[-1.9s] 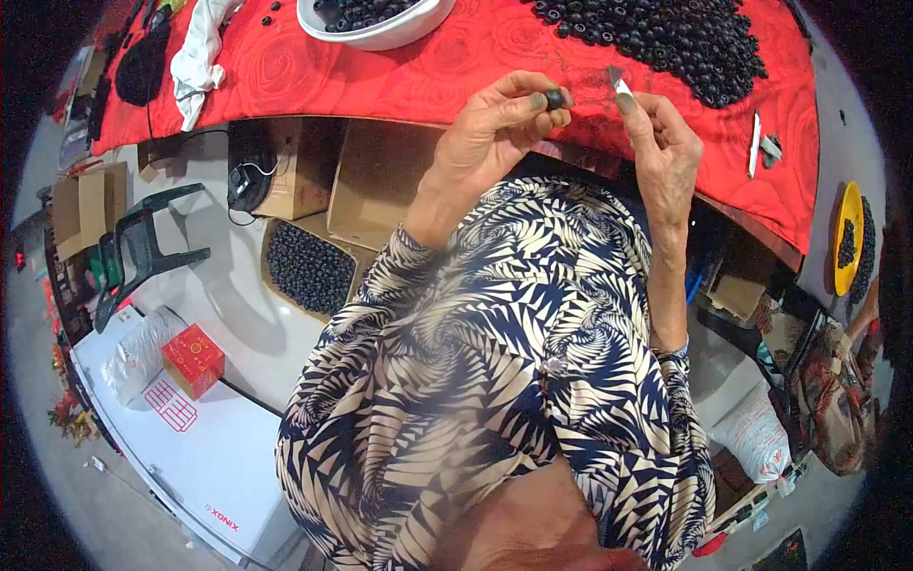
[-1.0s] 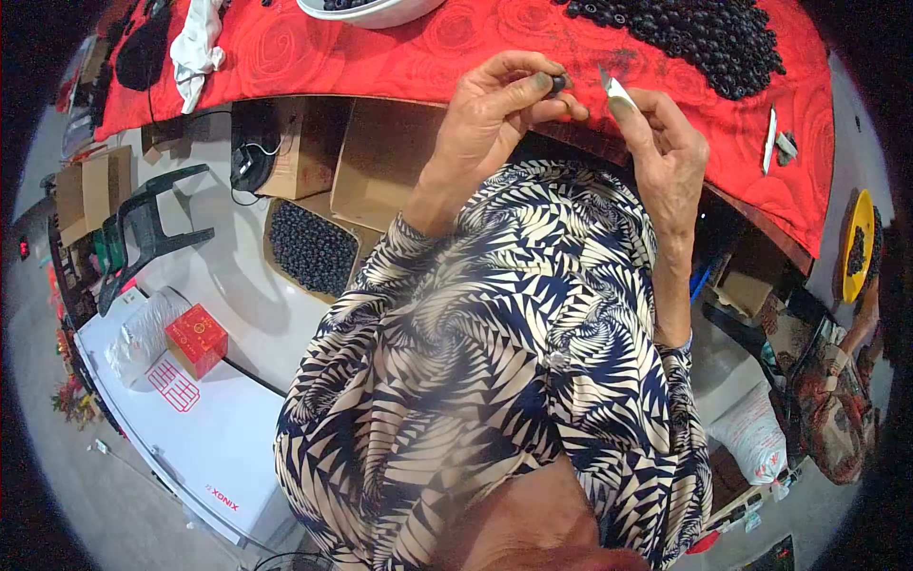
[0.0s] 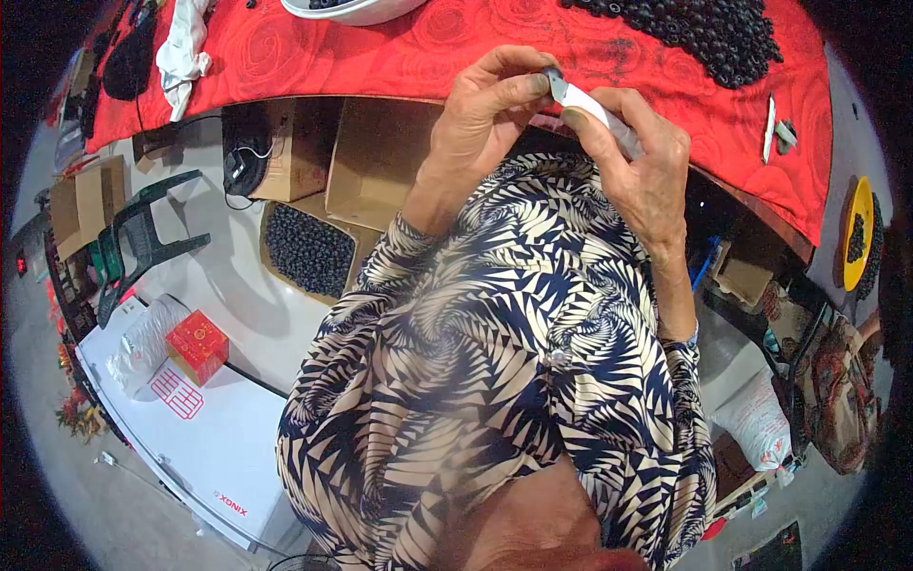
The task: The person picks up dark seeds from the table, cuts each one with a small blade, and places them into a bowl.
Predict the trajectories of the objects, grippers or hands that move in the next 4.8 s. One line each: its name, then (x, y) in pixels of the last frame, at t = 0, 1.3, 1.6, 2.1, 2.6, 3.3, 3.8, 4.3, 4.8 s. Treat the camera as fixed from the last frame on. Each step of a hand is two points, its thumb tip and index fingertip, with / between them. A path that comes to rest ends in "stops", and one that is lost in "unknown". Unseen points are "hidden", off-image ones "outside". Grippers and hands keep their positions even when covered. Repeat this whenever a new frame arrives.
small blade with white wrapped handle: (586, 104) (582, 105) (583, 105) (581, 105) (582, 105) (676, 58) (631, 73) (611, 83) (606, 84)
right hand: (575, 120)/(591, 105) (566, 122)/(589, 107) (570, 121)/(589, 106) (569, 120)/(587, 108) (570, 118)/(586, 108) (669, 73)/(679, 70) (619, 84)/(633, 75) (592, 95)/(616, 85) (589, 97)/(618, 82)

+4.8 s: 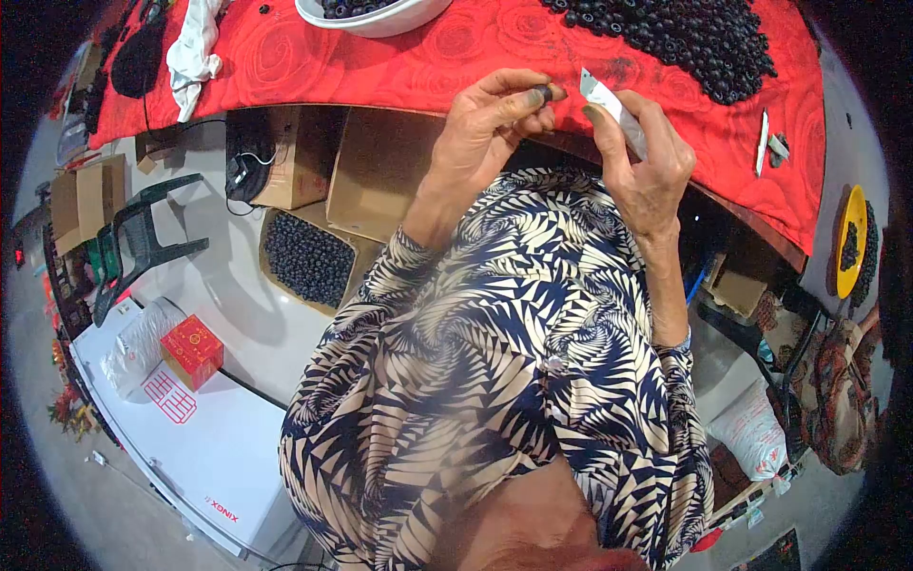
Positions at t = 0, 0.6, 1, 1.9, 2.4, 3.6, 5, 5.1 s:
small blade with white wrapped handle: (606, 101) (602, 101) (601, 101) (602, 101) (614, 104) (737, 120) (748, 143) (748, 143)
dark round seed: (544, 94) (548, 99) (542, 101) (540, 104) (546, 116) hidden hidden hidden
left hand: (525, 95)/(540, 79) (527, 97)/(543, 88) (521, 83)/(540, 88) (528, 98)/(536, 92) (538, 95)/(547, 95) outside outside outside
right hand: (590, 114)/(617, 100) (586, 114)/(614, 100) (585, 113)/(612, 99) (596, 116)/(619, 119) (606, 120)/(630, 117) (734, 124)/(742, 126) (772, 165)/(779, 167) (779, 168)/(785, 166)

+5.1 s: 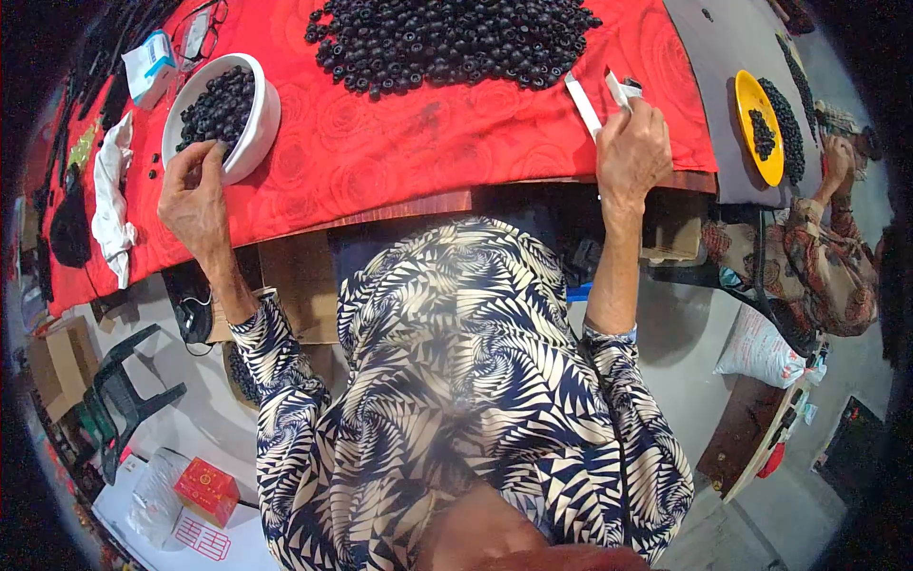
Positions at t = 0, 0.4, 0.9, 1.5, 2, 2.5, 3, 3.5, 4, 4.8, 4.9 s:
small blade with white wrapped handle: (619, 96) (505, 98) (419, 141) (436, 145) (440, 154) (437, 151) (407, 150) (399, 180) (397, 182) stops
dark round seed: hidden hidden hidden hidden hidden (361, 107) (349, 159) (353, 163) (347, 164) (354, 180) (356, 180)
left hand: (216, 147)/(209, 144) (277, 148)/(280, 138) (387, 147)/(398, 153) (384, 146)/(384, 145) (381, 86)/(363, 76) (370, 109)/(364, 100) (327, 169)/(341, 149) (334, 172)/(343, 150) (326, 173)/(340, 145) (339, 185)/(344, 164) (342, 186)/(345, 165)
right hand: (626, 110)/(632, 105) (533, 116)/(526, 104) (450, 153)/(443, 142) (443, 165)/(445, 139) (440, 169)/(444, 152) (439, 166)/(443, 151) (406, 164)/(406, 148) (395, 196)/(400, 172) (395, 200)/(400, 172) (395, 202)/(401, 175) (395, 207)/(399, 179)

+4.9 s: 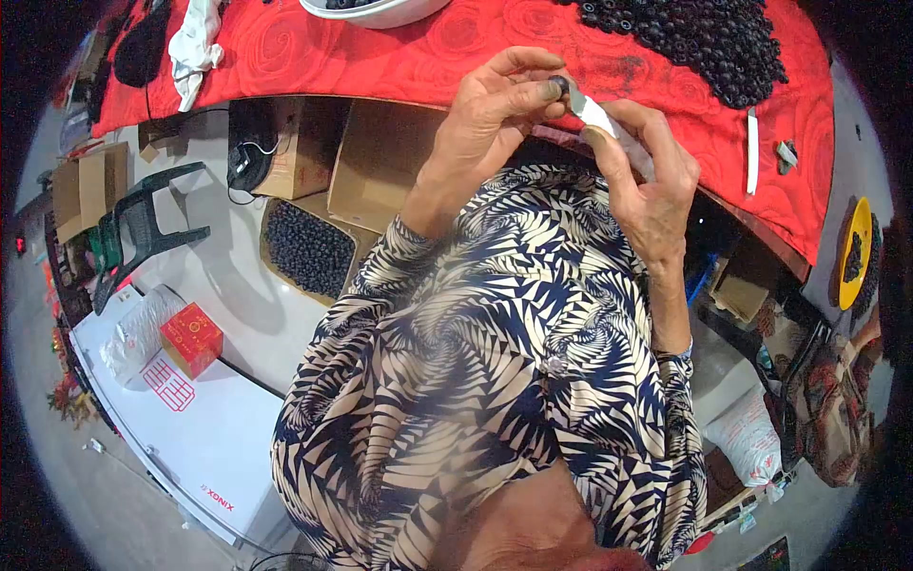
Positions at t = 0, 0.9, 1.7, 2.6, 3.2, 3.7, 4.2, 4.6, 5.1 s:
small blade with white wrapped handle: (599, 118) (596, 121) (594, 119) (654, 77) (628, 98) (619, 111) (596, 124) (596, 122) (626, 101)
left hand: (541, 83)/(552, 65) (545, 92)/(559, 70) (541, 89)/(555, 71) (545, 87)/(558, 85) (519, 81)/(550, 61) (537, 90)/(547, 76) (538, 90)/(546, 71) (540, 92)/(551, 74) (542, 99)/(551, 82)
right hand: (594, 136)/(611, 112) (587, 136)/(606, 113) (586, 133)/(604, 111) (654, 89)/(665, 85) (621, 106)/(639, 98) (612, 120)/(629, 106) (590, 135)/(607, 119) (589, 134)/(607, 118) (624, 115)/(637, 101)

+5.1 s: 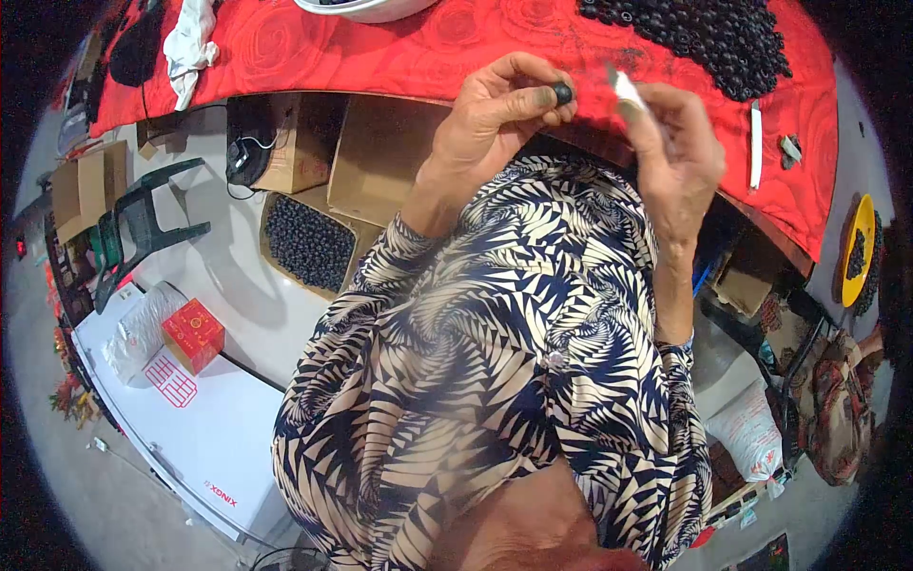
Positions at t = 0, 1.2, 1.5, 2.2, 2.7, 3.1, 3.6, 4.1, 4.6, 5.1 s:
small blade with white wrapped handle: (628, 93) (594, 112) (602, 101) (679, 89) (671, 92) (674, 92) (663, 92) (635, 93) (623, 93) (614, 101)
dark round seed: (562, 94) (561, 83) (562, 101) outside hidden hidden hidden hidden hidden hidden
dark round seed: hidden hidden hidden hidden hidden hidden outside (538, 15) (531, 38) (551, 58)
left hand: (541, 90)/(551, 73) (540, 82)/(547, 69) (545, 101)/(553, 85) outside outside outside outside (513, 17)/outside (520, 38)/(538, 23) (533, 58)/(549, 38)
right hand: (626, 107)/(639, 93) (585, 126)/(604, 107) (603, 111)/(619, 96) (678, 103)/(684, 97) (669, 104)/(675, 98) (673, 106)/(679, 100) (663, 104)/(669, 98) (635, 105)/(643, 98) (622, 107)/(632, 98) (611, 113)/(626, 100)

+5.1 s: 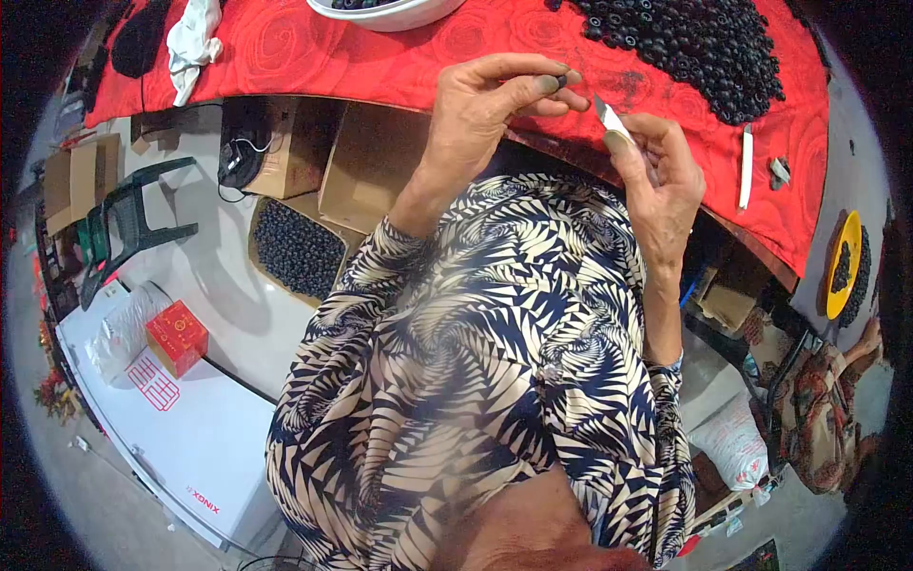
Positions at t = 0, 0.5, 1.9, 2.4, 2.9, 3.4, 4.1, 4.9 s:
small blade with white wrapped handle: (616, 126) (617, 131) (602, 139) (597, 138) (593, 138) (592, 139) (691, 104) (593, 135)
dark round seed: (559, 81) (564, 93) (564, 105) stops
left hand: (543, 80)/(559, 61) (553, 99)/(565, 71) (557, 114)/(562, 88) (555, 118)/(554, 89) (555, 122)/(556, 95) (551, 121)/(554, 97) (539, 116)/(546, 91) (544, 112)/(550, 92)
right hand: (613, 137)/(627, 125) (611, 142)/(627, 127) (597, 149)/(613, 132) (594, 153)/(612, 134) (584, 153)/(608, 136) (585, 153)/(603, 136) (691, 117)/(694, 113) (585, 148)/(604, 131)

